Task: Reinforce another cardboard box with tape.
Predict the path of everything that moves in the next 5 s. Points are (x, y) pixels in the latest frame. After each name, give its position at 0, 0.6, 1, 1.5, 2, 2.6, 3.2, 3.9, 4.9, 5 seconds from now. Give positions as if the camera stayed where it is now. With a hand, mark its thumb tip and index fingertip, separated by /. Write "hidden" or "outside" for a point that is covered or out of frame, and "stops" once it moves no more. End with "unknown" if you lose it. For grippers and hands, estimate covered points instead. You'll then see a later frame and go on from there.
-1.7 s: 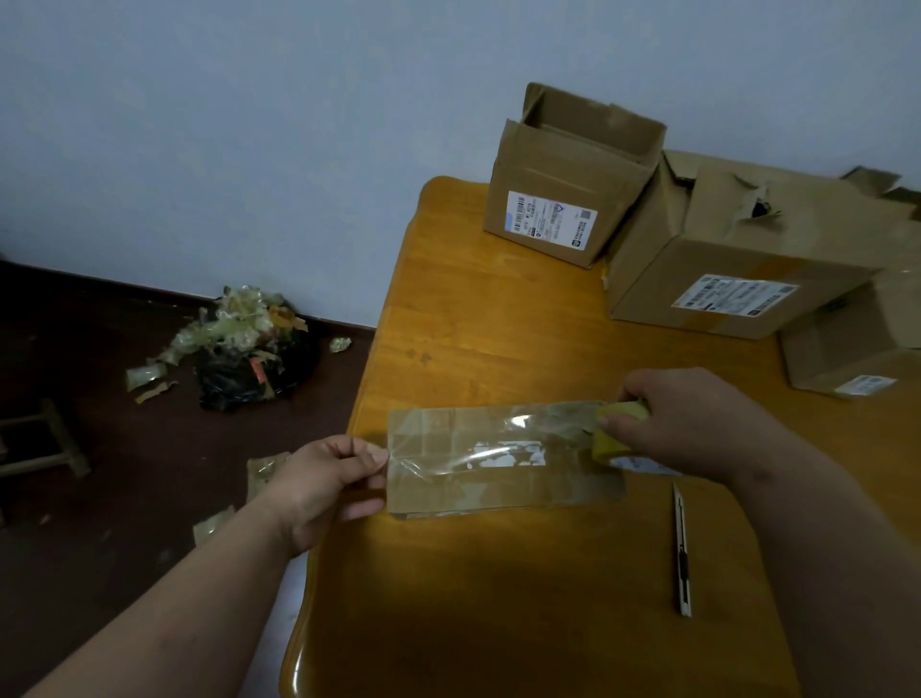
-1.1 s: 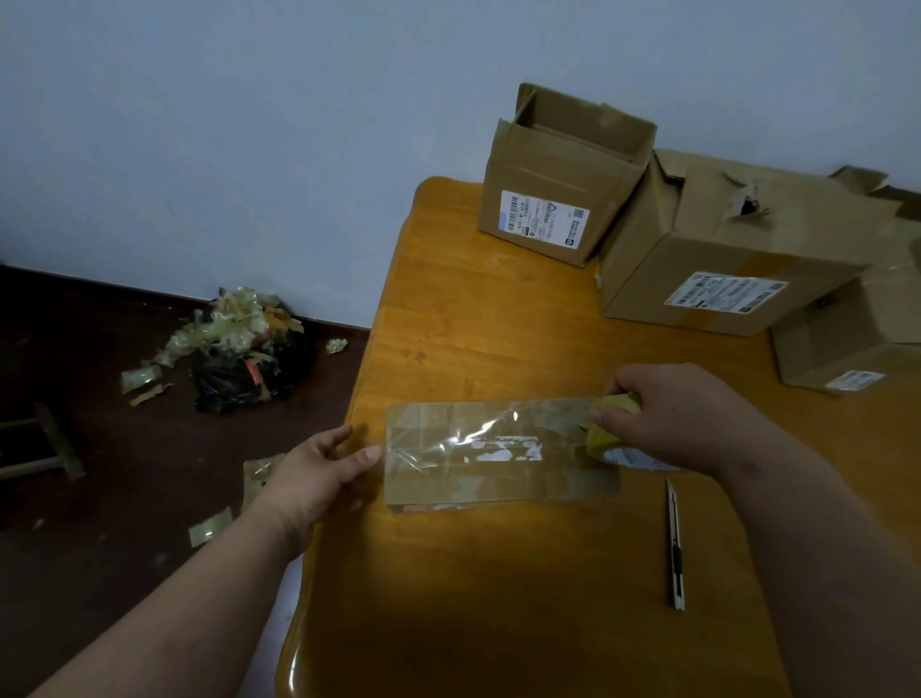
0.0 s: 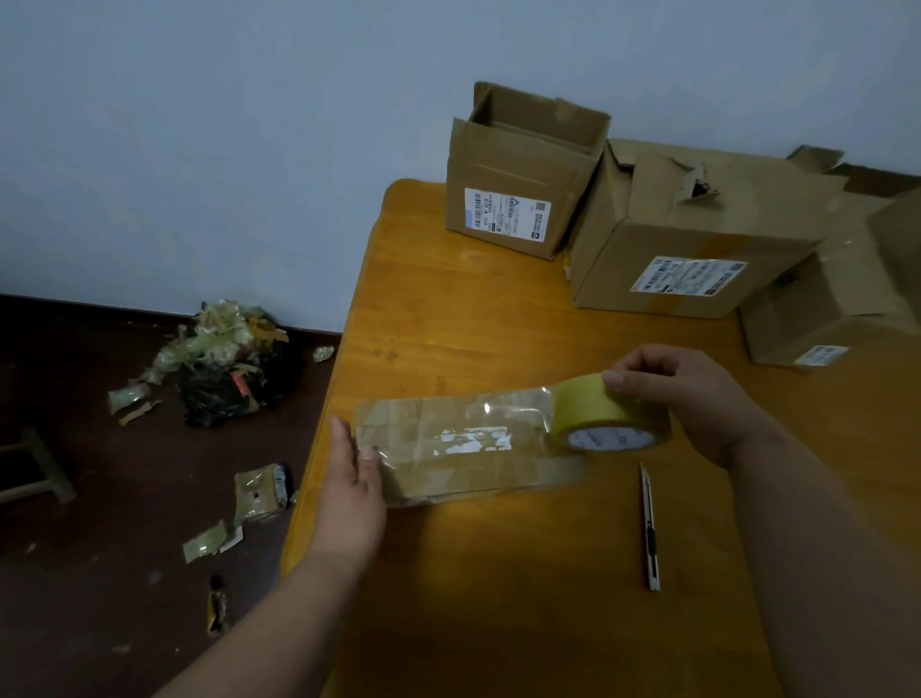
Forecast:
long narrow taped cardboard box: (472, 446) (480, 448) (480, 448) (480, 449) (461, 447) (450, 442) (482, 428) (577, 422) (435, 478) (467, 421)
roll of yellowish clear tape: (609, 413) (658, 425) (635, 437) (628, 444) (619, 453) (617, 463) (677, 424) (757, 394) (555, 412) (570, 382)
left hand: (371, 440)/(337, 406) (372, 444)/(367, 419) unknown
right hand: (611, 381)/(613, 389) (637, 378)/(670, 413) (610, 403)/(634, 412) (604, 406)/(621, 404) (596, 419)/(623, 436) (598, 425)/(614, 451) (748, 410)/(654, 388) (782, 363)/(763, 376) (568, 388)/(547, 375) (631, 367)/(582, 349)

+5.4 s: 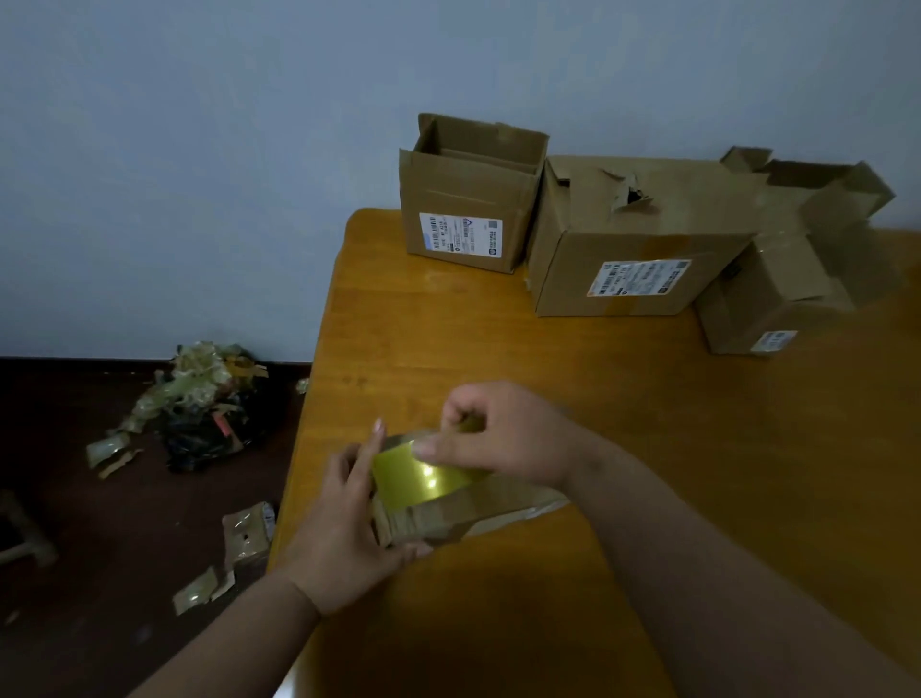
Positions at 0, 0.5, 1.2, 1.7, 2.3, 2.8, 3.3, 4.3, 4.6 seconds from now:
long narrow taped cardboard box: (460, 496) (434, 483) (452, 476) (460, 472) (471, 459) (492, 443) (507, 444) (610, 445) (610, 445)
roll of yellowish clear tape: (427, 468) (498, 453) (609, 431) (598, 443) (588, 450) (597, 449) (619, 443) (643, 421) (635, 420)
slim utility knife: (627, 529) (627, 529) (627, 529) (627, 529) (627, 529) (627, 529) (627, 529) (630, 472) (647, 496)
left hand: (434, 553)/(377, 414) (405, 556)/(317, 434) (397, 562)/(340, 442) (430, 569)/(373, 437) (533, 524)/(516, 425) (579, 493)/(557, 420) (563, 518)/(545, 420) (620, 415)/(624, 419) (618, 410)/(621, 417)
right hand: (409, 451)/(450, 449) (482, 467)/(510, 453) (577, 418)/(610, 419) (563, 430)/(585, 408) (560, 433)/(576, 416) (595, 429)/(584, 434) (597, 450)/(606, 432) (633, 480)/(637, 455) (637, 483)/(641, 473)

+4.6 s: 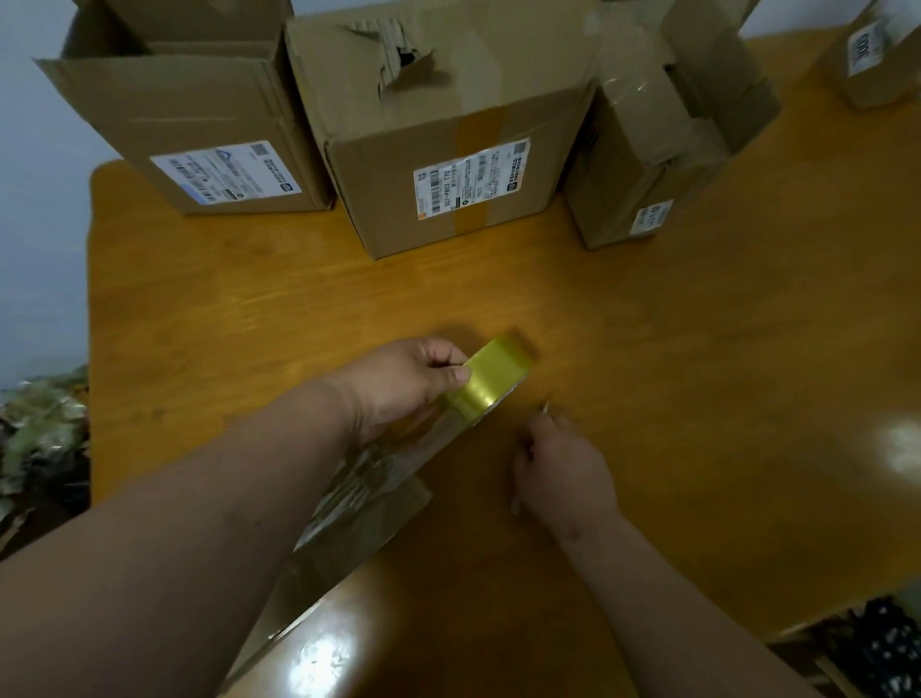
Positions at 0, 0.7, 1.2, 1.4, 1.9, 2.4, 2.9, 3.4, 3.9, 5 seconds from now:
roll of yellowish clear tape: (488, 379) (488, 375) (489, 376) (490, 376) (485, 368) (487, 376) (471, 353) (469, 357) (458, 366) (452, 399)
slim utility knife: (534, 446) (468, 432) (452, 423) (498, 468) (459, 428) (452, 434) (525, 449) hidden hidden hidden
left hand: (467, 371)/(469, 381) (470, 370)/(470, 376) (467, 370)/(473, 376) (468, 371)/(471, 370) (463, 364)/(467, 368) (464, 380)/(470, 384) (452, 351)/(456, 352) (458, 352)/(458, 351) (449, 327)/(440, 337) (421, 355)/(419, 377)
right hand: (519, 438)/(524, 422) (490, 444)/(461, 435) (486, 457)/(462, 448) (522, 485)/(497, 472) (478, 438)/(448, 422) (476, 446)/(449, 431) (531, 454)/(503, 425) (470, 403)/(479, 375) (465, 419)/(462, 357) (461, 370)/(455, 394)

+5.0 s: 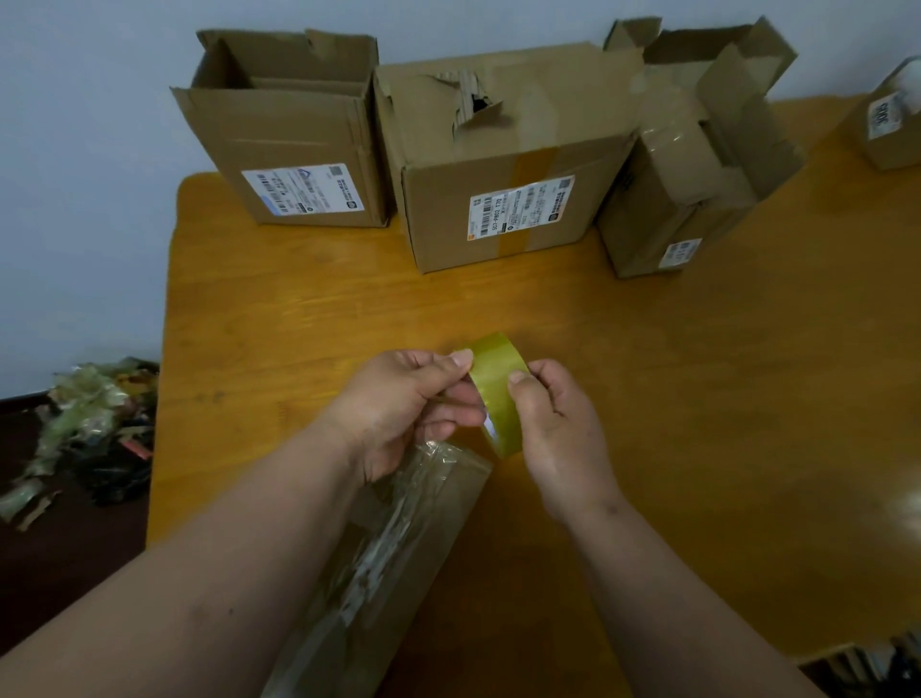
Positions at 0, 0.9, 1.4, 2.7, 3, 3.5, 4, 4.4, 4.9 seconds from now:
roll of yellowish clear tape: (499, 393) (505, 429) (529, 424) (530, 400) (549, 389) (544, 398) (526, 429) (529, 425) (533, 351)
left hand: (475, 352)/(472, 372) (525, 402)/(474, 383) (528, 396)/(519, 360) (508, 390)/(504, 364) (497, 370)/(492, 376) (501, 386)/(490, 393) (502, 378)/(493, 398) (500, 370)/(497, 388) (402, 344)/(414, 344)
right hand: (509, 368)/(502, 389) (537, 389)/(489, 403) (521, 435)/(505, 412) (508, 408)/(511, 383) (503, 409)/(506, 381) (505, 415)/(506, 390) (515, 421)/(515, 385) (517, 411)/(520, 371) (524, 377)/(512, 339)

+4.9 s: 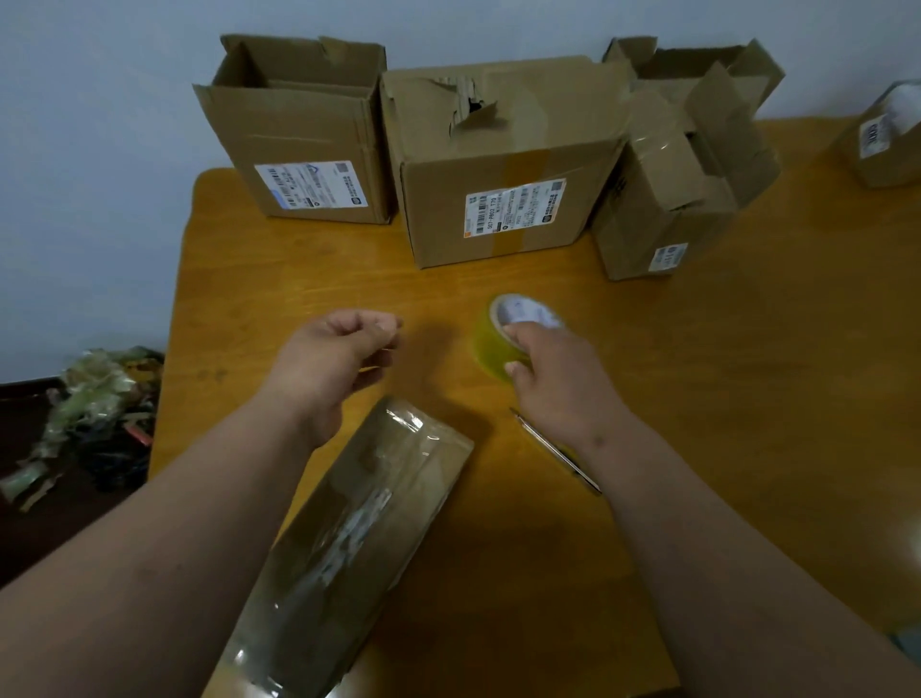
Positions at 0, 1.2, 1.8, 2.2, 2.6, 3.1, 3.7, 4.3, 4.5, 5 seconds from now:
long narrow taped cardboard box: (353, 544) (268, 520) (250, 504) (272, 497) (246, 453) (277, 483) (304, 476) (331, 465) (338, 468) (338, 483)
roll of yellowish clear tape: (517, 337) (558, 354) stops
left hand: (392, 323)/(403, 324) (328, 481)/(305, 414) (242, 472)/(226, 472) (220, 477)/(250, 473) (147, 383)/(160, 373) (181, 435)/(200, 406) (201, 455)/(230, 445) (234, 456)/(263, 477) (247, 485)/(271, 476) (226, 468)/(260, 477)
right hand: (508, 362)/(499, 327) (401, 437)/(418, 437) (370, 423)/(416, 413) (377, 433)/(405, 422) (450, 360)/(432, 377) (422, 438)/(424, 397) (426, 412)/(453, 382) (418, 413)/(436, 409) (442, 407)/(436, 408) (454, 425)/(436, 448)

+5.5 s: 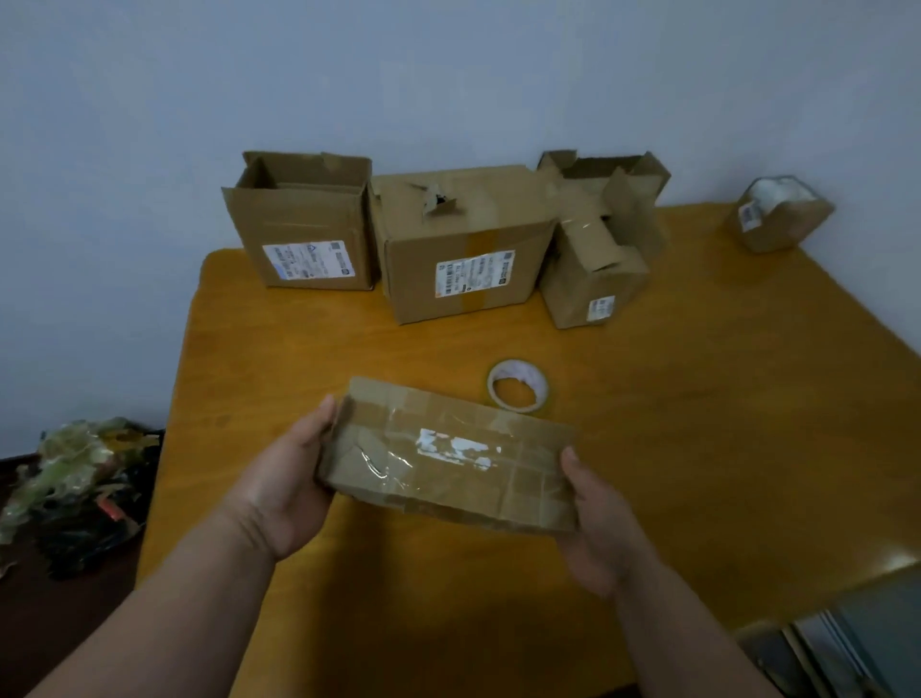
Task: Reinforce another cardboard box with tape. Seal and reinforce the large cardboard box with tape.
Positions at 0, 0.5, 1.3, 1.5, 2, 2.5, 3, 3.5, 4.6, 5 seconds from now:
long narrow taped cardboard box: (449, 456) (712, 412) (825, 310) (841, 273) (799, 245) stops
large cardboard box with torn flap: (463, 242) (463, 242) (463, 242) (463, 242) (463, 242) (463, 242) (463, 242) (462, 243) (308, 479) (306, 470)
left hand: (342, 403)/(376, 410) (685, 356)/(635, 341) (846, 332)/(805, 305) (884, 303)/(831, 277) (805, 286)/(777, 276) (619, 331)/(619, 328) (413, 276)/(395, 264) (364, 266)/(348, 251) (180, 594)/(126, 472) (74, 465)/(127, 432)
right hand: (564, 449)/(529, 451) (830, 448)/(837, 434) (876, 329)/(877, 336) (906, 294)/outside (823, 310)/(821, 311) (631, 294)/(630, 289) (462, 221)/(459, 171) (481, 191)/(453, 183) (275, 513)/(244, 476) (246, 540)/(268, 457)

